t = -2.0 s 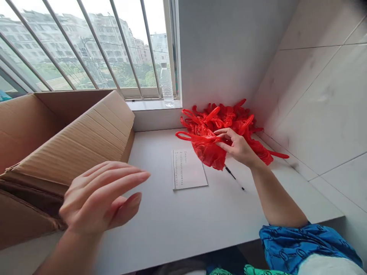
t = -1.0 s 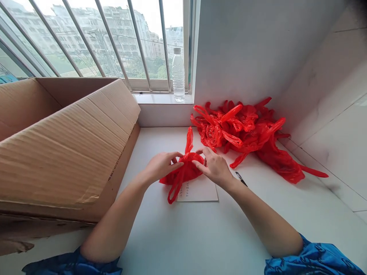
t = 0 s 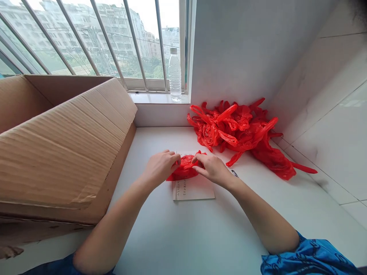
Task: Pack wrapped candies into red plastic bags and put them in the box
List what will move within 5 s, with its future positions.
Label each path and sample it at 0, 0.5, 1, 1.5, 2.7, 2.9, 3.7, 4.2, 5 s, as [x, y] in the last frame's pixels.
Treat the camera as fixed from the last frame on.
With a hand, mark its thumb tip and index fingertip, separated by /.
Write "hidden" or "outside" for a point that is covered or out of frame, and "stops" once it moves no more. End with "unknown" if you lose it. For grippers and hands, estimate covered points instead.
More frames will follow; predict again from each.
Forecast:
red plastic bag of candies: [185, 168] [189, 159] [186, 162] [190, 167] [191, 178] [191, 179] [197, 174] stops
dark red candy with white lettering: hidden hidden hidden hidden hidden hidden [199, 164] [195, 162] [193, 161]
left hand: [177, 163]/[176, 167] [169, 145]/[171, 147] [174, 149]/[176, 140] [164, 157]/[168, 156] [177, 182]/[174, 177] [176, 183]/[174, 178] [188, 175]/[189, 156] [192, 171]/[185, 166] [187, 157]/[179, 169]
right hand: [197, 165]/[195, 163] [217, 145]/[214, 146] [220, 149]/[221, 150] [208, 176]/[209, 165] [200, 176]/[196, 170] [202, 179]/[198, 174] [206, 167]/[205, 167] [197, 167]/[192, 158] [196, 160]/[192, 157]

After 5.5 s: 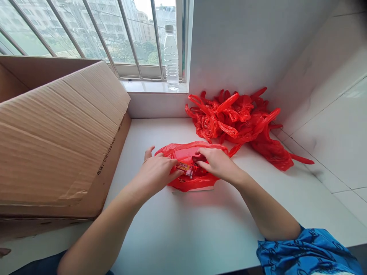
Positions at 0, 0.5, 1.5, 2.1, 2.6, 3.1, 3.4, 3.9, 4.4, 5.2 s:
red plastic bag of candies: [191, 167] [191, 168] [191, 171] [191, 171] [190, 168] [191, 170] [197, 173] [191, 177] [190, 178] [189, 176]
dark red candy with white lettering: [197, 158] [189, 157] hidden hidden hidden hidden hidden hidden hidden hidden
dark red candy packet with gold print: hidden hidden [190, 149] [192, 154] [190, 160] [192, 157] hidden hidden hidden hidden
left hand: [182, 170]/[176, 176] [182, 176]/[176, 179] [191, 151]/[186, 154] [183, 157]/[177, 167] [179, 169]/[172, 175] [179, 171]/[175, 180] [187, 180]/[181, 185] [176, 180]/[166, 181] [170, 175]/[168, 162] [174, 167]/[172, 163]
right hand: [196, 160]/[194, 157] [203, 170]/[197, 164] [197, 150]/[191, 148] [197, 152]/[189, 152] [196, 156]/[189, 158] [205, 164]/[200, 167] [225, 170]/[220, 172] [204, 176]/[202, 175] [191, 184]/[188, 178] [197, 171]/[190, 169]

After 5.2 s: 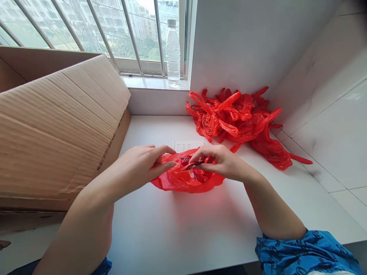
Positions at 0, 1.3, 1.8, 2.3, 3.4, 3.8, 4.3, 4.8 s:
red plastic bag of candies: [189, 173] [193, 173] [189, 172] [207, 153] [187, 154] [184, 157] [181, 165] [180, 167]
small red wrapped candy: [194, 164] [196, 181] [196, 181] hidden hidden hidden hidden hidden
left hand: [174, 164]/[173, 159] [174, 151]/[171, 147] [151, 167]/[147, 150] [161, 87]/[155, 69] [181, 130]/[185, 141] [181, 130]/[184, 128] [186, 140]/[193, 133] [160, 134]/[157, 130]
right hand: [198, 168]/[191, 166] [214, 154]/[210, 152] [218, 163]/[220, 164] [253, 92]/[247, 108] [180, 137]/[185, 104] [193, 124]/[183, 122] [189, 146]/[186, 146] [213, 185]/[207, 178]

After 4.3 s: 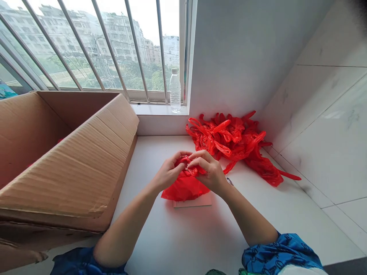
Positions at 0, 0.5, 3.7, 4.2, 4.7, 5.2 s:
red plastic bag of candies: [267, 170] [267, 170] [267, 170] [267, 170] [260, 159] [230, 164]
left hand: [189, 164]/[194, 158] [167, 157]/[164, 152] [58, 114]/[69, 114] unknown
right hand: [191, 169]/[189, 170] [212, 203]/[207, 196] unknown

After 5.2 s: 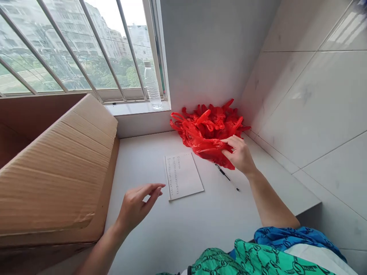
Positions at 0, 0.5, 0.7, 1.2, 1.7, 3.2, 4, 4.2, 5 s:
red plastic bag of candies: [214, 151] [176, 179] [182, 177] [173, 174] [174, 180] [176, 179] stops
left hand: [159, 191]/[164, 189] [164, 172]/[166, 165] [179, 180]/[180, 173] [153, 168]/[153, 170] [169, 177]/[171, 177] [163, 189]/[164, 189] [171, 187]/[163, 189] [170, 206]/[161, 188] [167, 183]/[169, 179]
right hand: [221, 148]/[218, 144] [191, 173]/[190, 170] [188, 176]/[188, 172] [199, 166]/[195, 165] [183, 173]/[184, 174] [192, 166]/[184, 162] [187, 167]/[187, 166] [192, 186]/[188, 168] [191, 177]/[185, 172]

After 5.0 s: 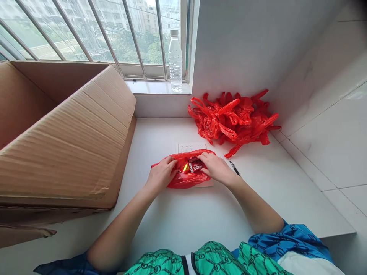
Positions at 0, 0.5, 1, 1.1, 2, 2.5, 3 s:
brown candy packet with white lettering: [196, 166] [194, 166] [194, 165] [194, 165] [195, 164] [185, 167] [186, 163]
left hand: [176, 169]/[178, 165] [173, 158]/[174, 158] [181, 161]/[183, 161] [180, 161]/[183, 160] [175, 162]/[177, 161] [185, 167]/[186, 167] [179, 163]/[182, 159]
right hand: [201, 169]/[196, 162] [194, 165]/[193, 162] [188, 161]/[188, 168] [188, 160]/[188, 167] [197, 168]/[194, 162] [189, 159]/[191, 168] [194, 155]/[196, 166]

